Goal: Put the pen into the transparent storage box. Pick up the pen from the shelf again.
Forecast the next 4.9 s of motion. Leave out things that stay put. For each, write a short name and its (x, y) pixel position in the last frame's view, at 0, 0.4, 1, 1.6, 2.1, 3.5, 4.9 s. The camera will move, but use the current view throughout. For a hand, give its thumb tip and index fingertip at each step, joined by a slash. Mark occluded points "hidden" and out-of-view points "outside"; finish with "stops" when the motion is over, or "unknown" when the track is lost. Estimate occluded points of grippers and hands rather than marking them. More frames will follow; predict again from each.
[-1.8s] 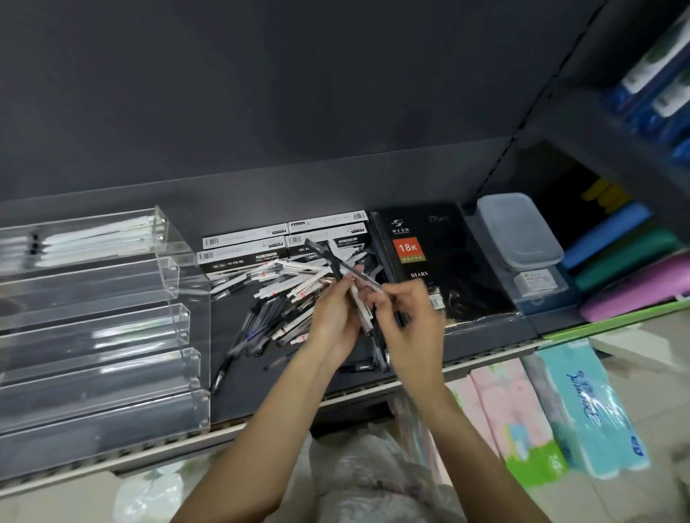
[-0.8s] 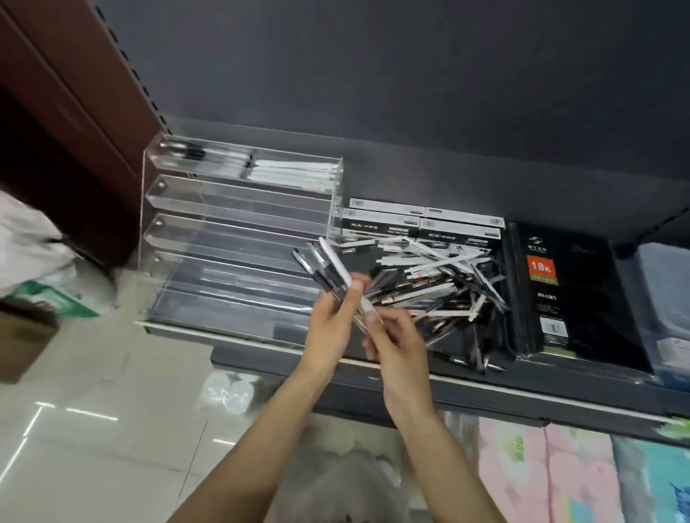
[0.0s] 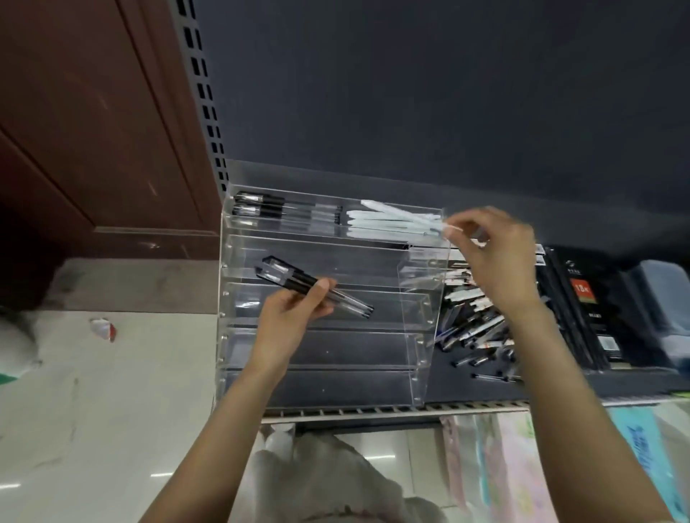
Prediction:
white pen: (408, 216) (387, 216) hidden hidden hidden hidden hidden
bunch of black pens: (313, 287) (313, 274) (296, 273) (271, 271) (282, 201) hidden hidden
black gel pen: (315, 283) (316, 270) (301, 234) (284, 203) hidden hidden hidden
left hand: (323, 281)/(334, 281) (323, 266)/(333, 267) (308, 261)/(318, 256) (278, 256)/(277, 260) (277, 217)/(282, 228) (512, 377)/(511, 357) (510, 347)/(502, 356)
right hand: (445, 229)/(446, 225) (423, 224)/(425, 222) (341, 251)/(339, 246) (305, 211)/(309, 201) (327, 209)/(323, 207) (540, 402)/(536, 384) (544, 375)/(543, 351)

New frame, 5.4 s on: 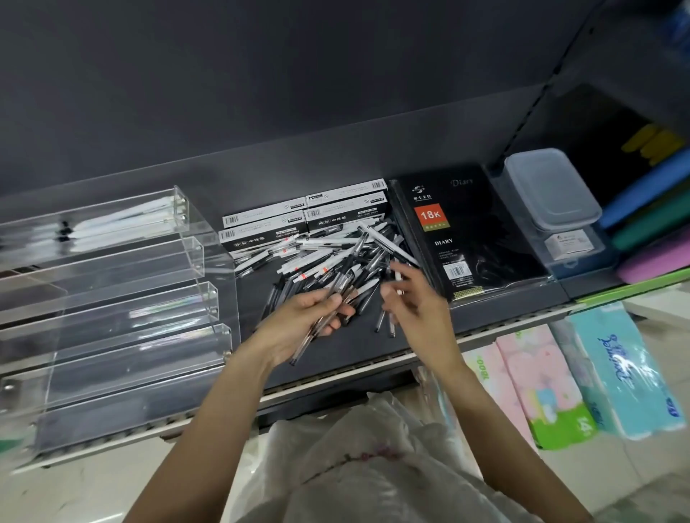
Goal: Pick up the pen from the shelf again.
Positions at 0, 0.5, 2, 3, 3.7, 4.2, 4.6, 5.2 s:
bunch of black pens: (327, 313) (339, 301) (80, 358) outside outside outside outside (6, 300)
black gel pen: hidden hidden (102, 337) outside hidden hidden hidden hidden
black gel pen: hidden hidden hidden outside outside (3, 314) outside hidden
left hand: (340, 298)/(355, 296) (351, 294)/(363, 299) (87, 347)/(100, 346) outside outside outside outside outside/(20, 311)
right hand: (383, 288)/(388, 264) (372, 250)/(368, 232) (160, 329)/(163, 334) outside (2, 314)/outside (36, 296)/(24, 306) outside (72, 279)/(54, 280)

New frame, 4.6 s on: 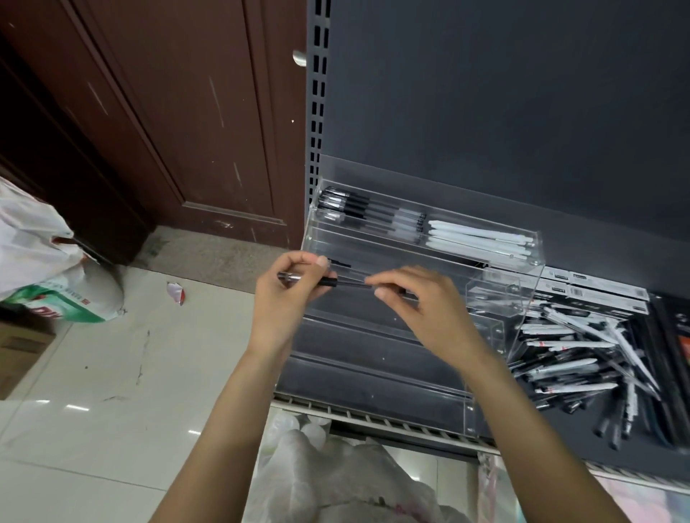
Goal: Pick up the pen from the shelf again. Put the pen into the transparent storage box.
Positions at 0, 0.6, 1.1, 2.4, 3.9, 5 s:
bunch of black pens: (336, 281) (371, 263) (359, 265) hidden (359, 261) (359, 261)
white pen: hidden hidden hidden hidden (607, 413) (418, 361)
bunch of black pens: hidden hidden hidden hidden (627, 409) (397, 358)
left hand: (325, 259)/(323, 259) (351, 279)/(349, 269) (353, 274)/(350, 256) (592, 398)/(585, 366) (638, 397)/(648, 407) (408, 346)/(429, 338)
right hand: (376, 288)/(363, 279) (409, 266)/(390, 257) (391, 271)/(373, 266) (591, 419)/(592, 396) (658, 364)/(647, 347) (419, 305)/(413, 298)

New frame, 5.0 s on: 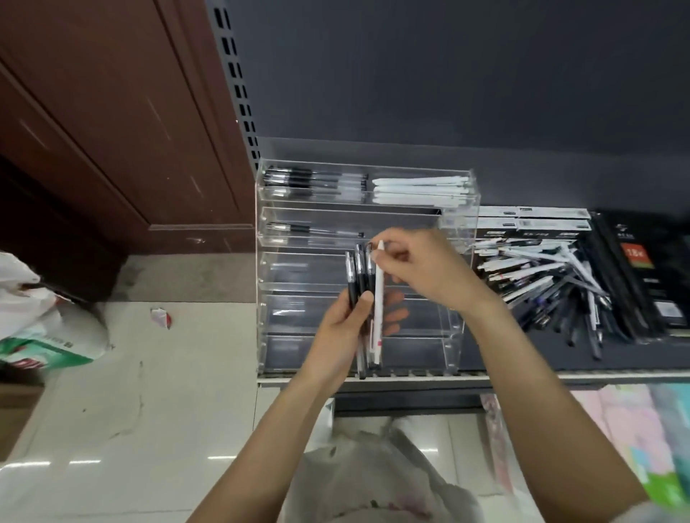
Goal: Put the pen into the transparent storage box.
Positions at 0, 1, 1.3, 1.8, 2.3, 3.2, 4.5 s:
white pen: (378, 302) (374, 263) (448, 178) (421, 180) (422, 174) hidden hidden
bunch of black pens: (360, 304) (368, 276) (367, 254) (360, 247) (342, 248) (297, 274) (295, 270)
black gel pen: hidden hidden hidden hidden (345, 249) (314, 231) hidden
left hand: (368, 291)/(385, 280) (376, 272)/(383, 274) (369, 251)/(376, 247) (361, 245)/(368, 240) (357, 248)/(361, 241) (306, 264)/(310, 256) (306, 260)/(310, 255)
right hand: (369, 251)/(365, 248) (407, 278)/(410, 278) (488, 189)/(489, 186) (456, 187)/(452, 186) (383, 259)/(378, 252) (364, 242)/(355, 238) (340, 241)/(329, 234)

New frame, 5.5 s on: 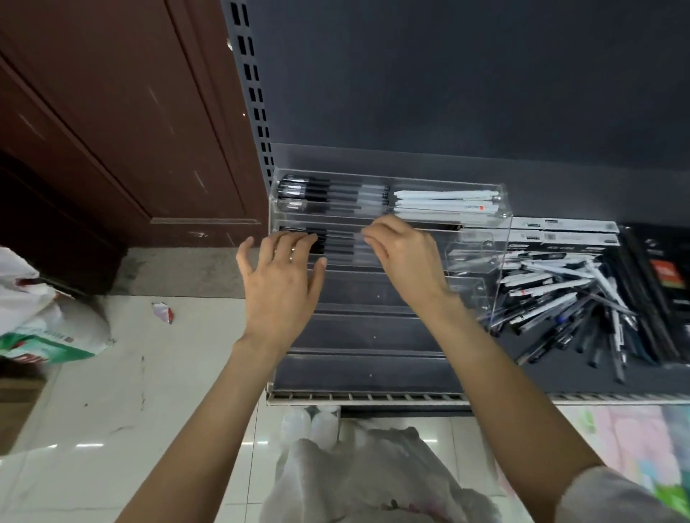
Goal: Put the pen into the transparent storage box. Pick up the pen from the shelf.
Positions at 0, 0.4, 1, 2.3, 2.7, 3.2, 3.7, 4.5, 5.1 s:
bunch of black pens: (336, 239) (358, 248) hidden hidden hidden hidden hidden hidden hidden
bunch of black pens: hidden hidden hidden (590, 338) (629, 376) (631, 374) (646, 375) (633, 379) (584, 405)
translucent grey pen: hidden hidden hidden (605, 292) (649, 316) (633, 309) (651, 315) (644, 362) (584, 387)
white pen: hidden hidden hidden (626, 310) (660, 342) (640, 373) (652, 379) (635, 384) (595, 406)
left hand: (318, 256)/(308, 240) (500, 339)/(506, 331) (530, 321)/(508, 297) (612, 331)/(615, 339) (661, 363)/(670, 363) (651, 351)/(666, 351) (677, 359)/(670, 348) (646, 346)/(652, 356) (596, 376)/(596, 358)
right hand: (370, 242)/(368, 239) (550, 356)/(545, 331) (613, 373)/(599, 346) (636, 321)/(621, 310) (685, 312)/(688, 288) (650, 333)/(649, 305) (673, 294)/(649, 274) (642, 334)/(644, 316) (602, 357)/(599, 338)

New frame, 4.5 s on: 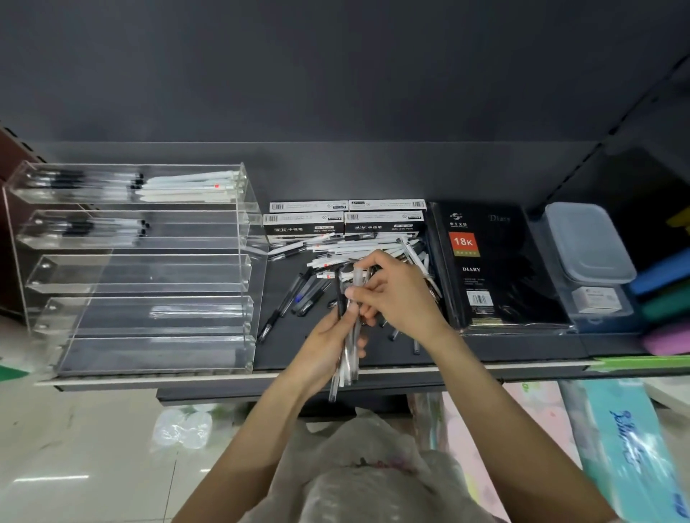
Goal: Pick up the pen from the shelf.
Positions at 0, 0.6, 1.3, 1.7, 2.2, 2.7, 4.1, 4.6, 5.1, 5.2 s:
bunch of black pens: (343, 334) (268, 358) outside outside (10, 300) (32, 288) (27, 309) (12, 304) (43, 281) (34, 280)
black gel pen: hidden (277, 322) (5, 299) (82, 218) (93, 221) hidden hidden hidden hidden hidden
translucent grey pen: (355, 318) (270, 342) outside outside (12, 277) (32, 266) hidden (161, 325) stops
white pen: (348, 340) (283, 359) (28, 321) (27, 301) (41, 289) (59, 281) (58, 297) (141, 217) (194, 244) (160, 241)
left hand: (358, 302)/(371, 313) (283, 330)/(294, 314) (6, 302)/(30, 289) (2, 282)/(24, 269) (15, 271)/(37, 257) (34, 262)/(69, 246) (41, 280)/(53, 259) (20, 278)/(30, 273) (50, 258)/(61, 251) (40, 254)/(54, 244)
right hand: (347, 290)/(355, 274) (303, 313)/(301, 296) (53, 307)/(60, 315) (115, 216)/(120, 221) (117, 220)/(138, 215) (71, 276)/(70, 265) (75, 294)/(78, 284) (175, 222)/(166, 213) (233, 232)/(215, 234) (192, 224)/(175, 225)

